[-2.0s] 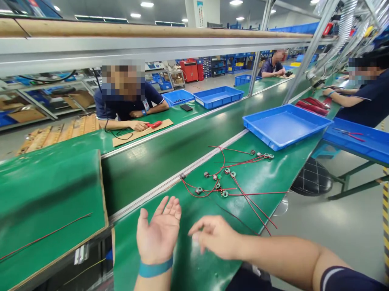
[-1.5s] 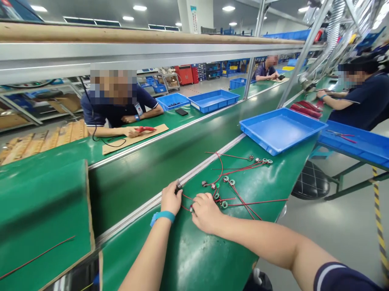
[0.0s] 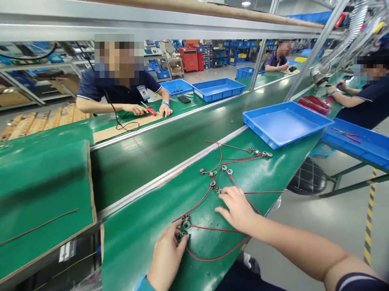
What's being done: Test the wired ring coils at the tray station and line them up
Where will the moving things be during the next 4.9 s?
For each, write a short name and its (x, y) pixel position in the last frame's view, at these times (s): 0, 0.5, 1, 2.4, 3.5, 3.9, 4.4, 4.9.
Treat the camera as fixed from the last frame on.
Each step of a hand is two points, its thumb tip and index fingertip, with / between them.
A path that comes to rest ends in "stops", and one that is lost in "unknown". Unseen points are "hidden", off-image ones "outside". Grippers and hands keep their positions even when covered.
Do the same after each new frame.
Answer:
ring coil with red wire: (202, 171) (202, 171) (202, 171) (202, 171) (196, 173) (141, 238) (131, 283) (131, 283)
ring coil with red wire: (180, 235) (192, 215) hidden hidden (185, 227) stops
ring coil with red wire: (187, 223) (194, 208) hidden hidden (187, 217) stops
ring coil with red wire: (219, 192) (204, 192) (208, 201) (191, 205) (194, 212) stops
ring coil with red wire: (224, 168) (224, 168) (224, 167) (216, 190) stops
ring coil with red wire: (230, 172) (230, 172) (228, 171) (222, 189) stops
left hand: (186, 235)/(184, 223) (196, 211)/(191, 201) (213, 201)/(204, 187) (198, 213)/(198, 201) (176, 219)/(175, 210) outside/(85, 260) unknown
right hand: (216, 211)/(218, 200) (205, 202)/(207, 196) (223, 173)/(224, 164) (247, 127)/(254, 120) (195, 176)/(195, 173) (145, 246)/(146, 236) outside outside

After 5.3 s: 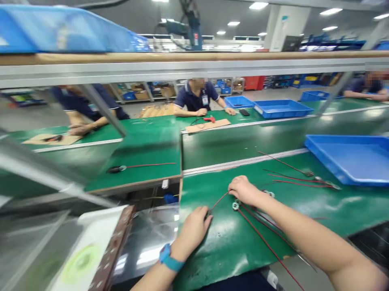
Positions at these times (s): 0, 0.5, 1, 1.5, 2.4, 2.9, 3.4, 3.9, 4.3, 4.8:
ring coil with red wire: (207, 214) outside outside outside outside outside outside outside outside outside
left hand: (211, 216)/(211, 214) outside outside outside outside outside outside outside outside outside
right hand: (232, 192)/(232, 194) (157, 242)/(156, 247) outside outside outside outside outside outside outside outside

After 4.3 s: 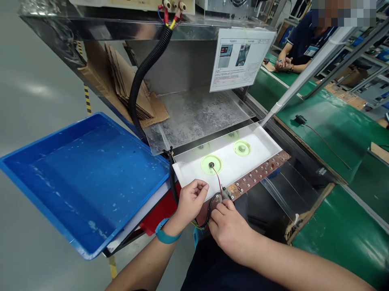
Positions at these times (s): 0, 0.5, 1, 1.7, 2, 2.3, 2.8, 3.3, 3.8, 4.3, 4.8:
left hand: (208, 186)/(207, 189) (204, 179)/(202, 182) (204, 179)/(201, 184) (204, 180)/(201, 184) (203, 180)/(201, 185) (202, 180)/(200, 184) (204, 180)/(201, 183) (202, 185)/(203, 188) (214, 212)/(215, 217) (213, 212)/(213, 219) (202, 200)/(204, 199)
right hand: (210, 222)/(214, 228) (209, 225)/(212, 225) (205, 222)/(211, 225) (201, 215)/(209, 221) (201, 211)/(208, 217) unknown

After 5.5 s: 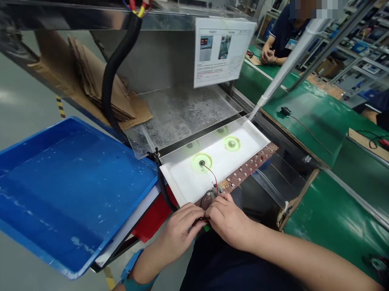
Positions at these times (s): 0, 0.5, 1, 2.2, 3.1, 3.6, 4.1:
ring coil with red wire: (202, 163) (212, 165) (218, 165) (213, 166) (214, 166) (216, 170) (216, 171)
left hand: (202, 221)/(208, 221) (211, 218)/(207, 213) (210, 208)/(203, 209) (209, 217)/(204, 220) (207, 217)/(203, 220) (204, 215)/(197, 213) (201, 220)/(196, 216)
right hand: (209, 215)/(208, 219) (212, 215)/(215, 211) (210, 210)/(209, 207) (224, 223)/(222, 222) (224, 238)/(222, 236) (226, 251)/(224, 245) (232, 251)/(229, 245)

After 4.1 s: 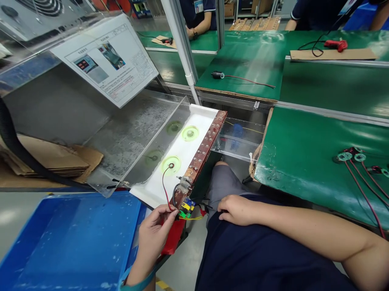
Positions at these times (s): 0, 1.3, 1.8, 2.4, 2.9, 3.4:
ring coil with red wire: (171, 166) (172, 165) (166, 166) (165, 168) stops
right hand: (221, 219)/(219, 216) (231, 204)/(230, 202) (232, 204)/(232, 206) (231, 203)/(229, 204) (230, 202)/(228, 202) (228, 196)/(225, 196)

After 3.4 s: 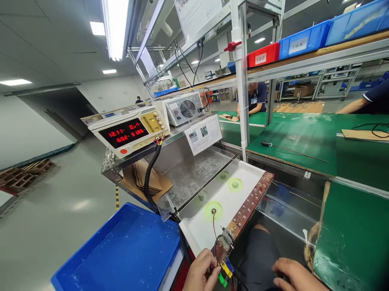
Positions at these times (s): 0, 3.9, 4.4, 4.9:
ring coil with red wire: (214, 211) (377, 225) (379, 228) (379, 228)
left hand: (217, 264)/(215, 272) (376, 232)/(383, 231) (276, 210)/(267, 206) (322, 239)/(327, 213)

